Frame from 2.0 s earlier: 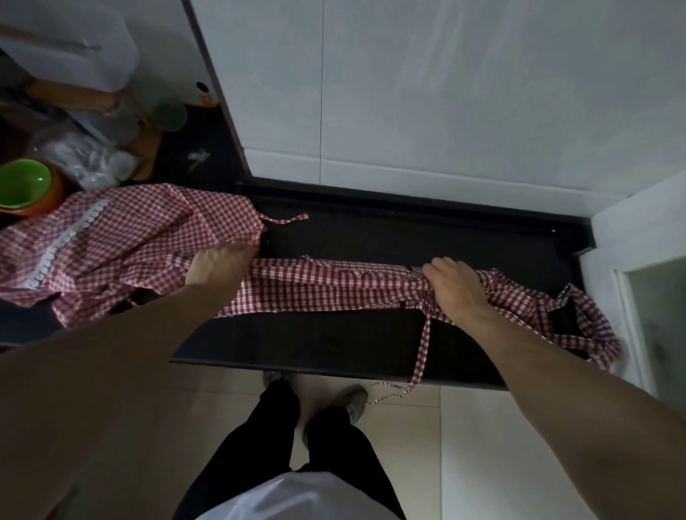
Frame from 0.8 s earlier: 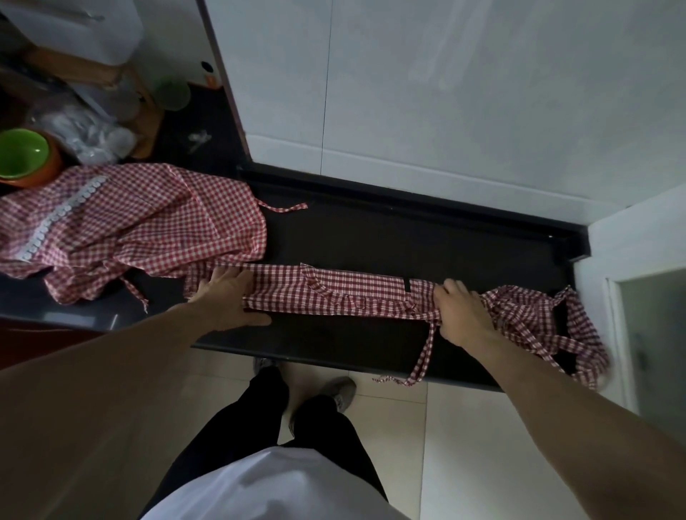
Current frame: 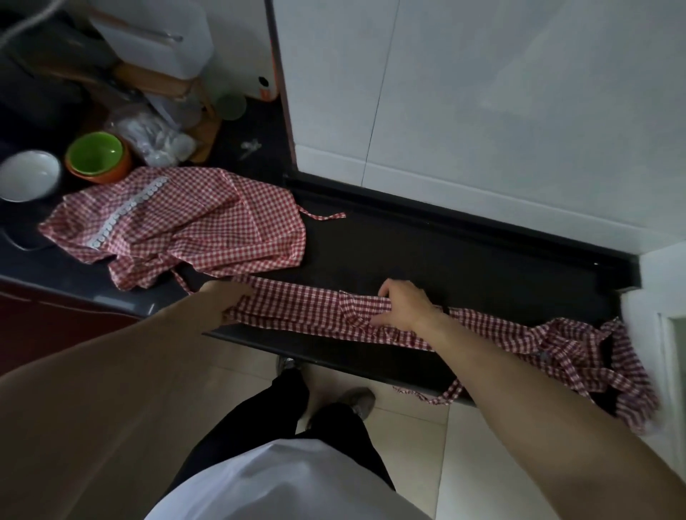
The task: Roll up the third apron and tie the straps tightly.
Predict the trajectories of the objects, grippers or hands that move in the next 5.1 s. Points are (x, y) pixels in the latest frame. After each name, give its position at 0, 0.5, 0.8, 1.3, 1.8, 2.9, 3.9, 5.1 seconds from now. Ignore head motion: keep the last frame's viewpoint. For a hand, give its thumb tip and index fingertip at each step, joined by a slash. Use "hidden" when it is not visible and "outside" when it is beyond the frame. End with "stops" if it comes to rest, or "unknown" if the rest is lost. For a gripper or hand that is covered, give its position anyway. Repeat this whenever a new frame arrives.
red checkered apron with black zipper: (423, 325) (392, 288) (340, 264) (334, 274) (342, 278) (347, 275) (357, 276) (374, 277)
right hand: (370, 320)/(379, 298) (347, 279)/(346, 257) (283, 251)/(278, 242) (387, 311)/(392, 280) (484, 330)/(496, 304) (535, 359)/(562, 295) (554, 364)/(553, 342) (554, 344)/(549, 320)

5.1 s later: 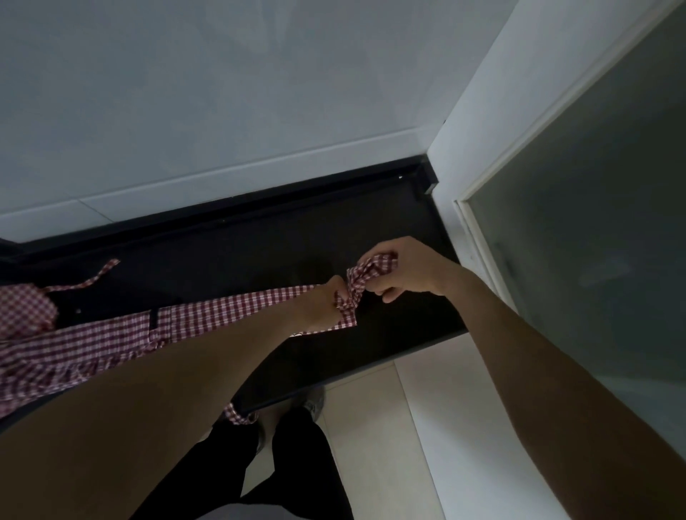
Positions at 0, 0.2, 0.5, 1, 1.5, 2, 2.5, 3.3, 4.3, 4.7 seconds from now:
red checkered apron with black zipper: (155, 327) (146, 325) (141, 330) (135, 331) (142, 336) (145, 338) (145, 338) (140, 340) (63, 349) (59, 353)
left hand: (341, 313)/(348, 293) (329, 282)/(339, 302) (328, 284)/(333, 300) (303, 290)/(293, 283) (321, 320)/(320, 288) (308, 317)/(314, 301) (285, 320)/(295, 291) (280, 311)/(280, 305) (229, 306)/(232, 299) (215, 305)/(211, 281)
right hand: (368, 289)/(359, 266) (339, 298)/(337, 278) (328, 324)/(320, 268) (325, 310)/(331, 293) (335, 314)/(332, 298) (336, 318)/(338, 298) (319, 302)/(348, 278) (314, 303)/(322, 297) (251, 317)/(239, 311) (237, 314)/(264, 300)

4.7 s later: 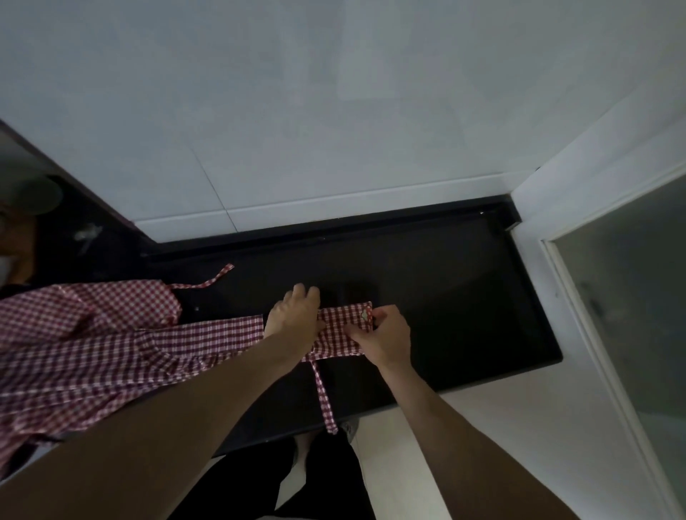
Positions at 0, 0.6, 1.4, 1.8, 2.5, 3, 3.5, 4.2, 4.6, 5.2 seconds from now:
red checkered apron with black zipper: (193, 345) (205, 341) (272, 362) (274, 367) (361, 334) (417, 291) (421, 278) (420, 286) (464, 284) (488, 287)
left hand: (323, 316)/(318, 293) (333, 337)/(333, 325) (336, 330)/(333, 328) (330, 342)/(316, 321) (419, 248)/(415, 260) (439, 228)/(450, 248) (465, 244)/(450, 247) (480, 216)/(474, 201) (513, 231)/(514, 187) (500, 293)/(487, 289)
right hand: (343, 326)/(365, 315) (356, 318)/(365, 308) (346, 343)/(362, 327) (332, 348)/(337, 338) (403, 268)/(390, 246) (454, 233)/(454, 190) (505, 186)/(538, 154) (534, 297)/(529, 245) (519, 259)/(501, 226) (546, 228)/(576, 212)

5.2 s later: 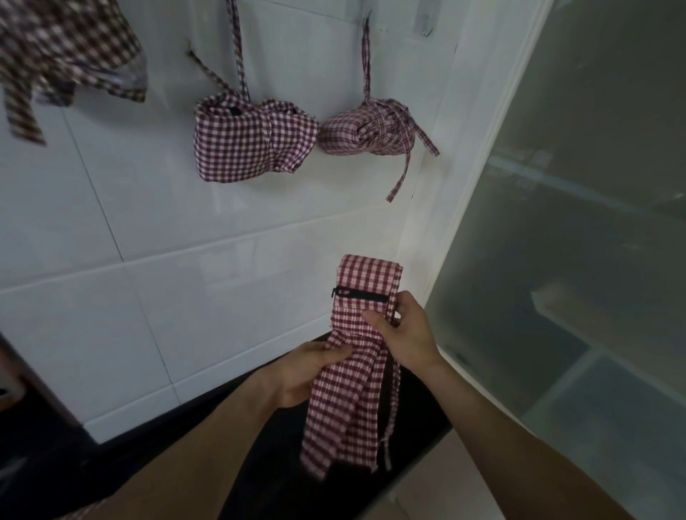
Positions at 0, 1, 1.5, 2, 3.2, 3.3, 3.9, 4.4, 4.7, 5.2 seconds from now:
red checkered apron with black zipper: (356, 348) (353, 325) (348, 308) (331, 309) (307, 283) (308, 287) (305, 308) (346, 388) (338, 356) (324, 331)
left hand: (358, 346)/(361, 352) (347, 325)/(361, 332) (355, 343)/(349, 305) (305, 290)/(341, 300) (292, 289)/(311, 289) (292, 288)/(312, 292) (297, 304)/(298, 311) (364, 347)/(360, 349) (323, 326)/(332, 338) (300, 347)/(320, 342)
right hand: (363, 309)/(375, 299) (384, 324)/(372, 306) (343, 337)/(365, 271) (345, 343)/(333, 294) (383, 275)/(379, 277) (384, 284)/(386, 294) (377, 309)/(381, 319) (326, 331)/(333, 341) (365, 292)/(365, 284) (369, 322)/(358, 332)

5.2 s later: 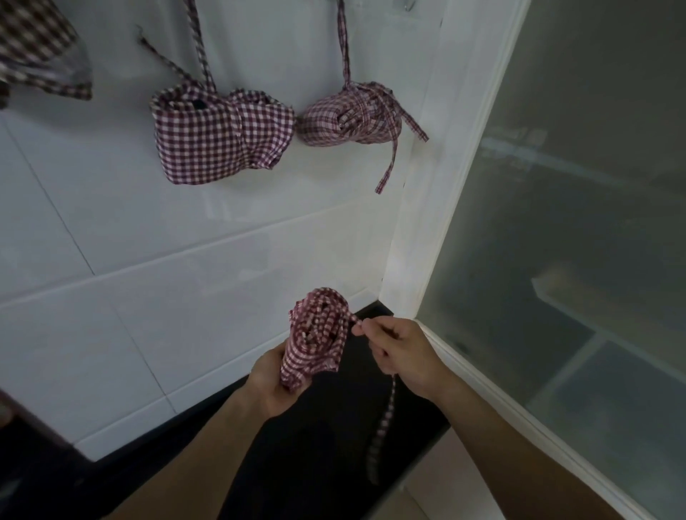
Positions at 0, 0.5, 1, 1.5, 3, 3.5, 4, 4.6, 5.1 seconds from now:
red checkered apron with black zipper: (317, 335) (322, 327) (336, 346) (328, 322) (313, 453) (318, 448) (317, 446) (318, 454) (324, 455)
left hand: (294, 351)/(314, 344) (337, 352)/(343, 362) (309, 338)/(326, 342) (314, 336)/(332, 334) (325, 457)/(324, 443) (330, 441)/(331, 446) (327, 435)/(327, 440) (325, 438)/(327, 444) (316, 423)/(323, 423)
right hand: (364, 323)/(353, 333) (339, 338)/(344, 342) (350, 338)/(348, 337) (357, 318)/(355, 332) (335, 469)/(342, 478) (359, 399)/(362, 405) (400, 377)/(408, 392) (350, 416)/(351, 420) (330, 429)/(329, 439)

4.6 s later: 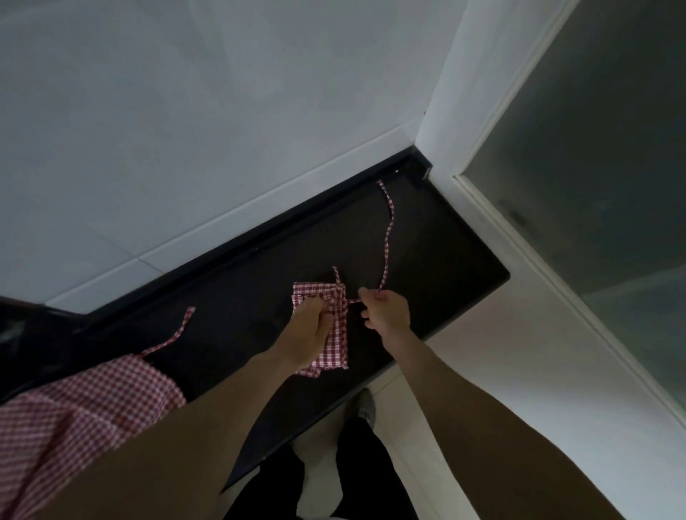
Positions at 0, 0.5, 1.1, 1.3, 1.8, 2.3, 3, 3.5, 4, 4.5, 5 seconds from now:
red checkered apron with black zipper: (322, 327) (328, 329) (330, 332) (332, 331) (334, 331) (335, 330) (340, 346) (342, 347) (342, 358) (344, 358) (351, 343)
left hand: (329, 313)/(331, 318) (319, 297)/(328, 296) (334, 312)/(331, 298) (339, 310)/(336, 299) (342, 309)/(341, 303) (336, 313)/(340, 310) (334, 307)/(330, 308) (338, 324)/(339, 322) (307, 352)/(300, 354) (320, 352)/(322, 334) (358, 351)/(334, 311)
right hand: (361, 291)/(361, 295) (336, 305)/(335, 313) (337, 306)/(328, 309) (343, 306)/(335, 316) (347, 298)/(340, 309) (353, 298)/(357, 293) (339, 330)/(348, 329) (374, 338)/(370, 354) (393, 341)/(387, 341) (381, 333)/(376, 336) (366, 332)/(373, 324)

